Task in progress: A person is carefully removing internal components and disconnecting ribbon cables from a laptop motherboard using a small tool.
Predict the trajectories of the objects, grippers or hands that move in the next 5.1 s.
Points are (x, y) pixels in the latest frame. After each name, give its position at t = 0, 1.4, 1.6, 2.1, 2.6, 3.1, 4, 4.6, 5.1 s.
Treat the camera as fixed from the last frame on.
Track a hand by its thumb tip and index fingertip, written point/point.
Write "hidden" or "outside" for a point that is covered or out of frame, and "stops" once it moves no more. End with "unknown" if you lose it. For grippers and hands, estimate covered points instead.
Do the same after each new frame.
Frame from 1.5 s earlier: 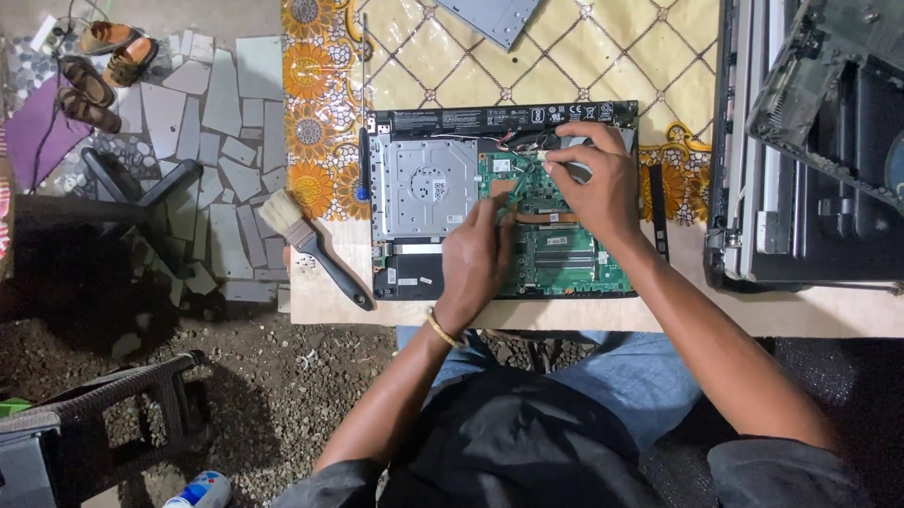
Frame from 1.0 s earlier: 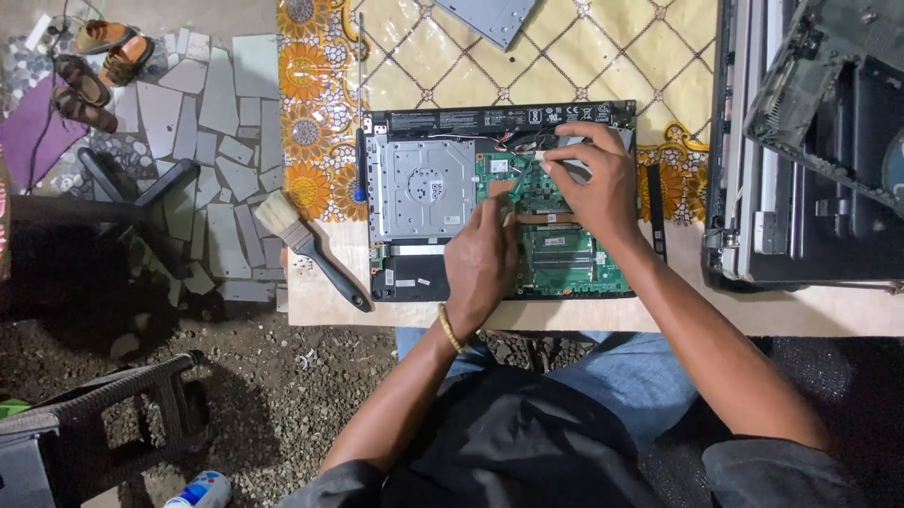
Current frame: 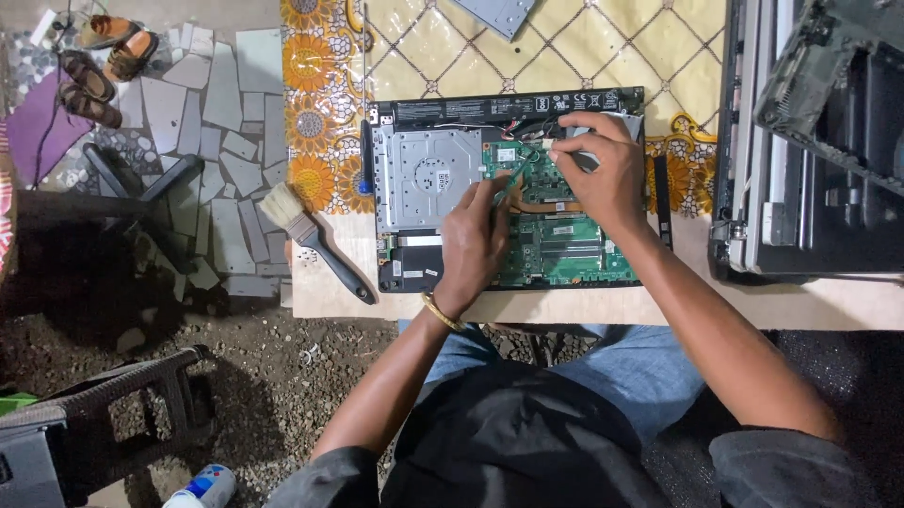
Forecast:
small green screwdriver: (511, 182) (522, 177) hidden hidden hidden hidden (520, 160) (524, 169) (519, 162)
left hand: (505, 200)/(511, 184) (523, 200)/(519, 187) (516, 181)/(519, 164) (522, 165)/(525, 171) (513, 176)/(523, 154) (505, 190)/(517, 163) (498, 184)/(509, 167) (505, 209)/(512, 172) (508, 179)/(515, 161)
right hand: (557, 150)/(555, 148) (558, 138)/(558, 138) (556, 139)/(565, 137) (556, 134)/(567, 133) (560, 135)/(570, 133) (566, 138)/(574, 140) (563, 140)/(560, 128) stops

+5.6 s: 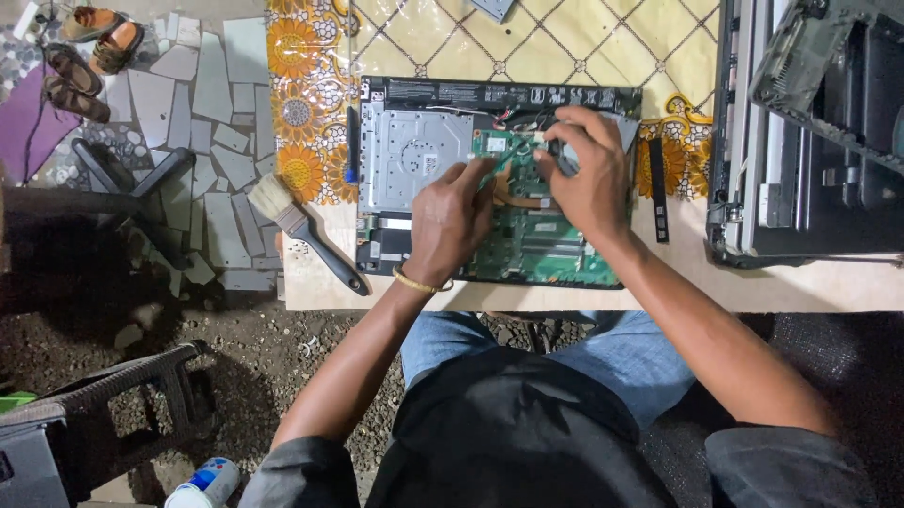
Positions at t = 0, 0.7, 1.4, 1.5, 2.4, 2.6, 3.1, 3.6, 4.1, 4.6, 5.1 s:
small green screwdriver: (500, 161) (488, 173) (502, 168) (502, 167) (493, 169) (488, 172) (487, 171) (486, 171) (441, 198) (441, 200) (451, 199)
left hand: (488, 182)/(498, 166) (474, 191)/(483, 178) (484, 195)/(494, 177) (486, 192)/(494, 174) (482, 185)/(488, 171) (482, 185)/(484, 169) (486, 183)/(483, 167) (483, 187)/(478, 163) (438, 212)/(435, 197) (439, 216)/(434, 200) (446, 214)/(442, 199)
right hand: (541, 147)/(548, 138) (537, 158)/(537, 147) (542, 151)/(545, 143) (541, 149)/(545, 146) (542, 153)/(540, 144) (543, 155)/(540, 147) (543, 157)/(540, 148) (540, 155)/(542, 139) (553, 126)/(538, 124) (551, 120)/(539, 122) (547, 102)/(532, 111)

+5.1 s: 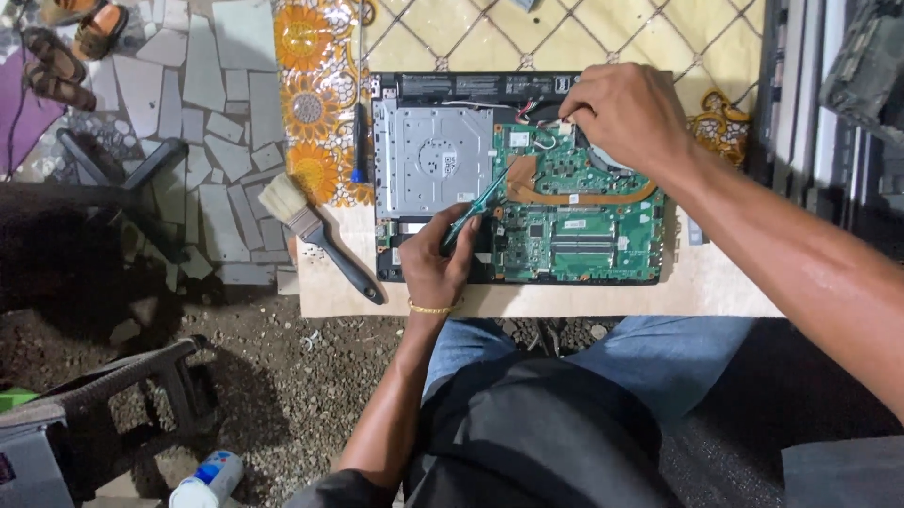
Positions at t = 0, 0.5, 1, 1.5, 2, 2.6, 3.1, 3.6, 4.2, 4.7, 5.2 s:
small green screwdriver: (479, 206) (486, 216) (496, 242) (492, 237) (494, 233) (543, 240) (581, 223) (577, 220) (582, 179) (586, 170) (580, 207)
silver laptop cooling fan: (617, 147) (617, 147) (617, 147) (654, 135) (671, 194) (664, 199) (663, 200) stops
left hand: (475, 222)/(468, 205) (481, 233)/(479, 218) (492, 255)/(488, 239) (487, 250)/(487, 239) (489, 245)/(489, 235) (541, 255)/(543, 240) (567, 243)/(571, 227) (565, 244)/(577, 226) (553, 200)/(574, 183) (561, 180)/(583, 170) (562, 229)/(576, 209)
right hand: (578, 100)/(561, 109) (561, 114)/(556, 109) (638, 110)/(641, 88) (625, 161)/(675, 97) (636, 195)/(685, 162) (629, 198)/(633, 183) (629, 194)/(625, 180) (630, 194)/(627, 182) (618, 202)/(633, 188) (620, 198)/(633, 197) (629, 192)/(634, 195)

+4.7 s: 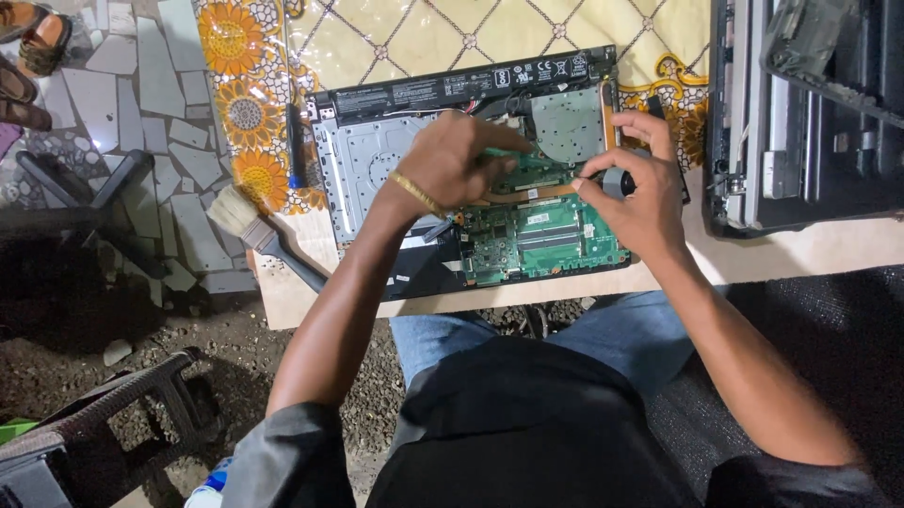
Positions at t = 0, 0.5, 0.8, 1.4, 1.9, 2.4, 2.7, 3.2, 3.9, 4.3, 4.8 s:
small green screwdriver: (537, 155) (535, 194) (537, 211) (541, 203) (542, 155) (536, 134) (544, 125) (549, 119) (540, 155) (537, 188) (540, 198)
left hand: (511, 168)/(534, 155) (519, 219)/(532, 196) (521, 236)/(529, 211) (526, 227)/(536, 204) (517, 168)/(536, 156) (513, 120)/(541, 117) (526, 103)/(556, 108) (523, 89)/(559, 99) (506, 172)/(525, 174) (518, 215)/(531, 194) (529, 227)/(532, 195)
right hand: (579, 179)/(590, 177) (586, 172)/(591, 175) (587, 173)/(591, 174) (590, 170)/(594, 170) (592, 170)/(600, 170) (588, 170)/(591, 170) (586, 169)/(591, 170) (586, 169)/(591, 170) (592, 173)/(596, 175) (590, 170)/(595, 173) (589, 161)/(593, 168)

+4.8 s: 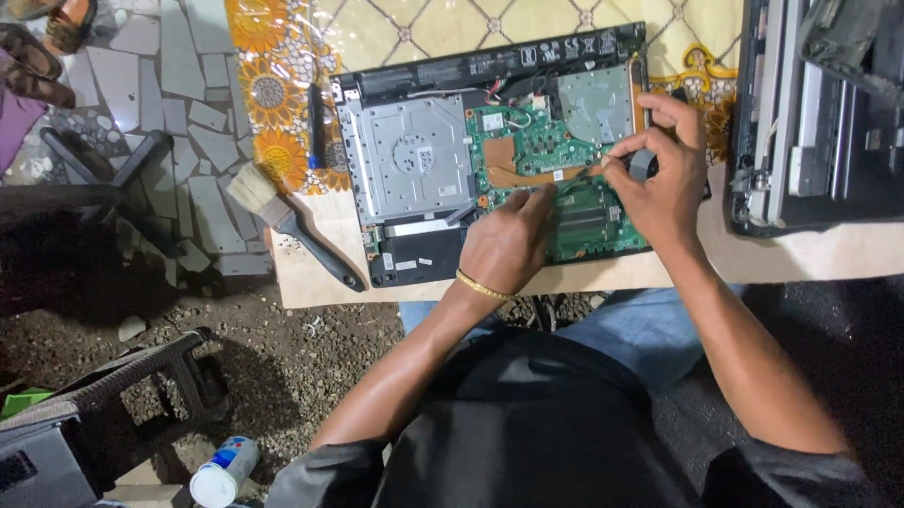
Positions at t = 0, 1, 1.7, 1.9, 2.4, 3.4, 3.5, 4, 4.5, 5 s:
small green screwdriver: (559, 188) (568, 130) (554, 168) (561, 178) (555, 185) (460, 236) stops
silver laptop cooling fan: (646, 165) (645, 166) (644, 167) (647, 167) (655, 165) outside stops
left hand: (547, 217)/(551, 184) (536, 110)/(565, 116) (525, 176)/(544, 168) (528, 201)/(548, 188) (529, 219)/(540, 193) (451, 268)/(455, 241) stops

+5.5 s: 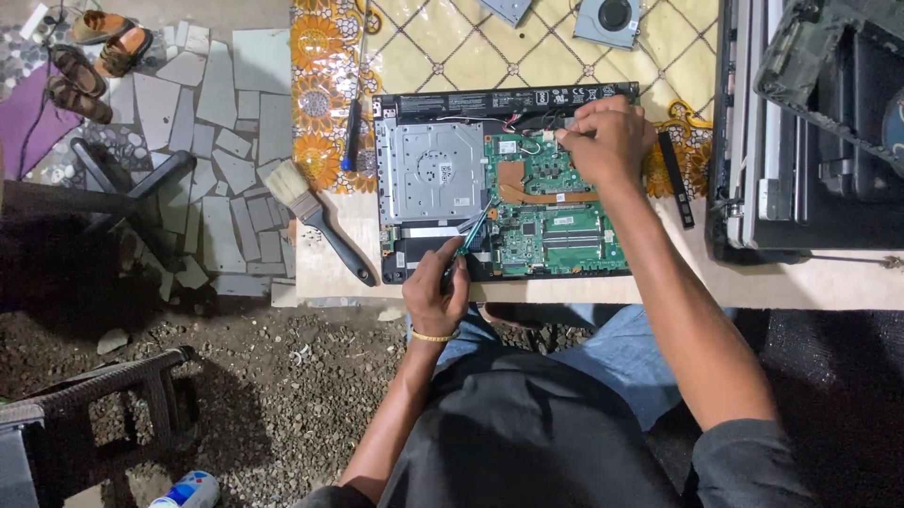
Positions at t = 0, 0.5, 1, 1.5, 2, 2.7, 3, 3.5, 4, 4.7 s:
small green screwdriver: (469, 238) (468, 238) (468, 239) (471, 235) (504, 226) (535, 222) (529, 221) stops
long black laptop battery with cable: (511, 100) (511, 100) (511, 100) (511, 100) (511, 100) (511, 100) (511, 100) (506, 118) (503, 114) (506, 19)
left hand: (459, 264)/(462, 241) (458, 262)/(460, 240) (459, 261)/(459, 240) (461, 261)/(460, 239) (496, 248)/(498, 225) (521, 245)/(526, 229) (514, 243)/(520, 230) stops
right hand: (568, 135)/(569, 137) (606, 115)/(612, 102) (551, 125)/(561, 123) (540, 121)/(556, 126) (540, 126)/(555, 130) (538, 136)/(548, 145) (560, 131)/(564, 141) (569, 141)/(559, 110) (571, 130)/(560, 103) (548, 17)/outside

